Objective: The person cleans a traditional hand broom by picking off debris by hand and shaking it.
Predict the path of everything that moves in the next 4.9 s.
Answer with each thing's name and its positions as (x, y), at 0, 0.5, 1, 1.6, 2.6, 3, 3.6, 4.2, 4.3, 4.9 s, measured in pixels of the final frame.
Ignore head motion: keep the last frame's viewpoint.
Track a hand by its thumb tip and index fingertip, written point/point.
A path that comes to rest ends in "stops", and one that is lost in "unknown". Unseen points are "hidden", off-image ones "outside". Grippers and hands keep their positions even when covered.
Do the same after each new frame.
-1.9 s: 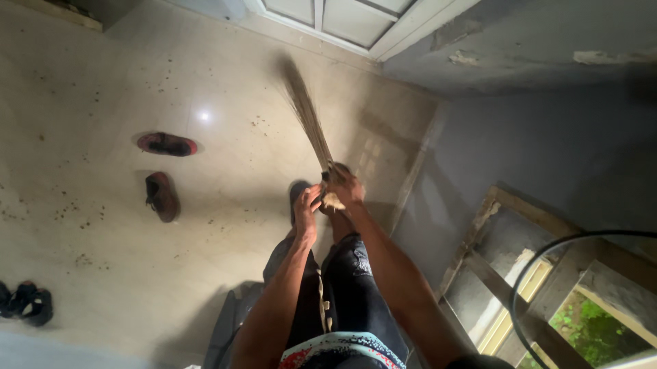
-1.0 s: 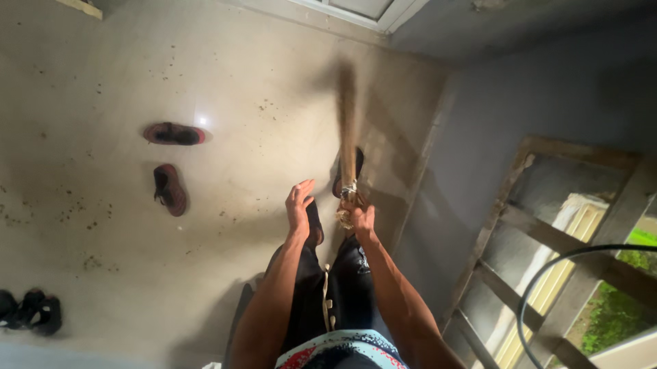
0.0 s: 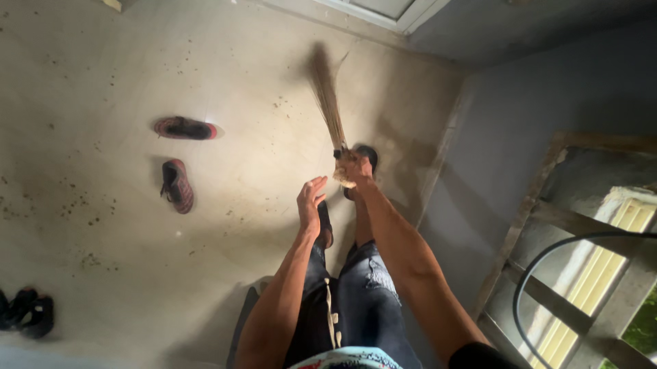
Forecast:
straw hand broom: (333, 118) (357, 174) (344, 179) (340, 189) (384, 225) (383, 231) (380, 243) (392, 254) (382, 222) (387, 226)
left hand: (309, 182)/(320, 177) (309, 198)/(321, 193) (313, 214)/(325, 208) (329, 217)/(331, 215) (395, 251)/(397, 247) (380, 258)/(384, 254) (380, 270)/(387, 265) (397, 279)/(406, 281) (396, 266)/(408, 270) (401, 241)/(416, 253)
right hand: (341, 162)/(346, 152) (348, 214)/(349, 206) (343, 237)/(350, 223) (351, 250)/(353, 235) (416, 308)/(418, 291) (393, 330)/(409, 301) (385, 348)/(407, 317) (454, 368)/(438, 339) outside/(450, 347) outside

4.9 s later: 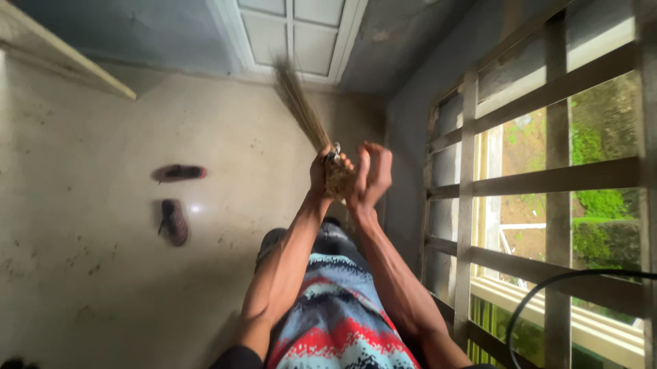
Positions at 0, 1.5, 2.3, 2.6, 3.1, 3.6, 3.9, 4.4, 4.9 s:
straw hand broom: (316, 133) (325, 203) (310, 204) (280, 198) (312, 187) (281, 174) (311, 171) (286, 159) (293, 167)
left hand: (328, 144)/(338, 149) (309, 229)/(313, 230) (284, 234)/(288, 232) (273, 230)/(278, 228) (278, 214)/(283, 212) (277, 204)/(281, 203) (280, 199)/(284, 198) (278, 198)/(281, 198) (285, 193)/(289, 194)
right hand: (367, 153)/(368, 146) (320, 233)/(322, 229) (310, 235)/(314, 228) (290, 227)/(293, 221) (313, 215)/(319, 207) (301, 205)/(302, 201) (317, 201)/(314, 198) (303, 194)/(305, 185) (304, 195)/(305, 190)

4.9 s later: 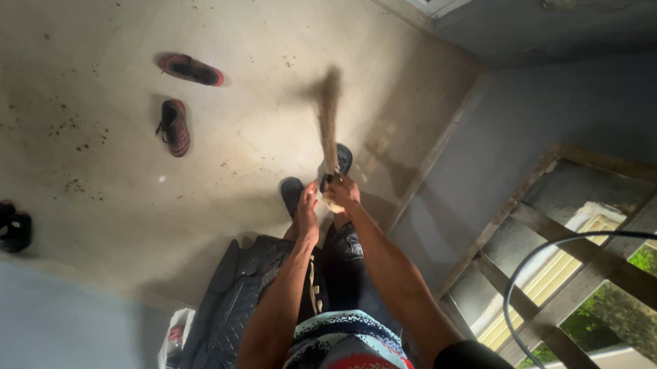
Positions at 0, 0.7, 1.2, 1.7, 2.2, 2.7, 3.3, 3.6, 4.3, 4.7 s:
straw hand broom: (328, 141) (344, 136) (353, 121) (329, 104) (354, 115) (350, 93) (334, 83) (372, 96) (362, 70) (342, 65)
left hand: (308, 191)/(312, 183) (311, 185)/(316, 177) (312, 181)/(316, 173) (315, 178)/(320, 171) (317, 173)/(321, 166) (317, 167)/(322, 161) (320, 161)/(325, 155) (323, 158)/(328, 152) stops
right hand: (330, 185)/(333, 175) (339, 178)/(342, 166) (350, 180)/(355, 166) (334, 156)/(341, 141) (352, 161)/(357, 148) (353, 152)/(360, 136) (343, 138)/(350, 124) (364, 138)/(366, 130) (367, 125)/(370, 115) (339, 106)/(343, 94)

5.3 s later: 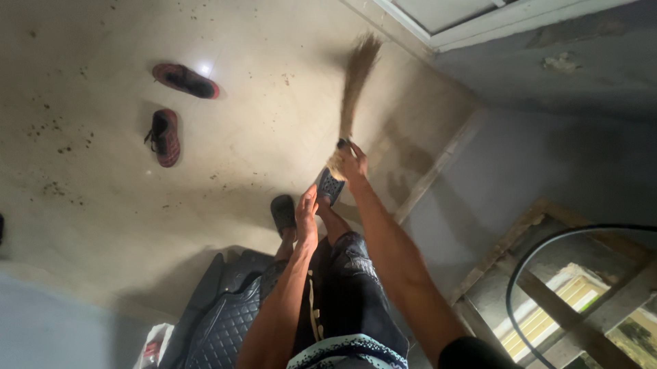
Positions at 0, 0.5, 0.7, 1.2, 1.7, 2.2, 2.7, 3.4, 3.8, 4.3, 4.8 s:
straw hand broom: (348, 109) (339, 106) (340, 127) (340, 132) (327, 122) (320, 111) (318, 157) (315, 155) (330, 139) (307, 146) (304, 207)
left hand: (308, 196)/(314, 187) (304, 200)/(311, 191) (305, 201)/(311, 191) (304, 203)/(311, 193) (303, 206)/(311, 196) (301, 214)/(307, 203) (299, 216)/(306, 204) (298, 220)/(304, 208) (293, 218)/(300, 206) (291, 229)/(296, 215) (301, 238)/(315, 235)
right hand: (343, 153)/(347, 139) (342, 168)/(348, 151) (336, 174)/(342, 160) (343, 188)/(349, 172) (334, 176)/(339, 163) (328, 156)/(335, 142) (320, 198)/(323, 186) (322, 189)/(317, 181) (328, 191)/(336, 178) (327, 200)/(323, 184) (316, 287)/(320, 258)

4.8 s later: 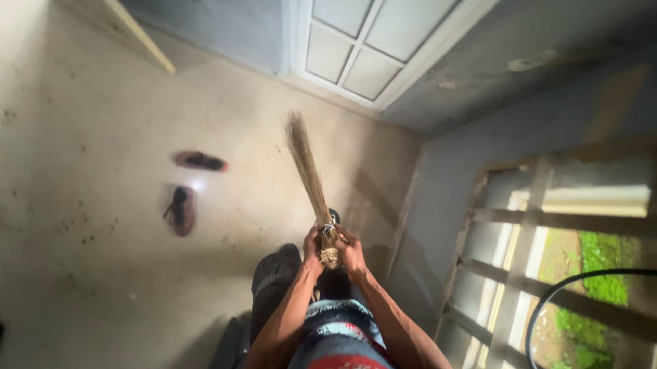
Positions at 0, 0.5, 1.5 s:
straw hand broom: (313, 191) (310, 173) (294, 112)
left hand: (315, 224)/(325, 222) (319, 207)/(330, 210) (325, 150)/(319, 149)
right hand: (335, 242)/(333, 227) (332, 239)/(332, 219) (350, 172)/(341, 169)

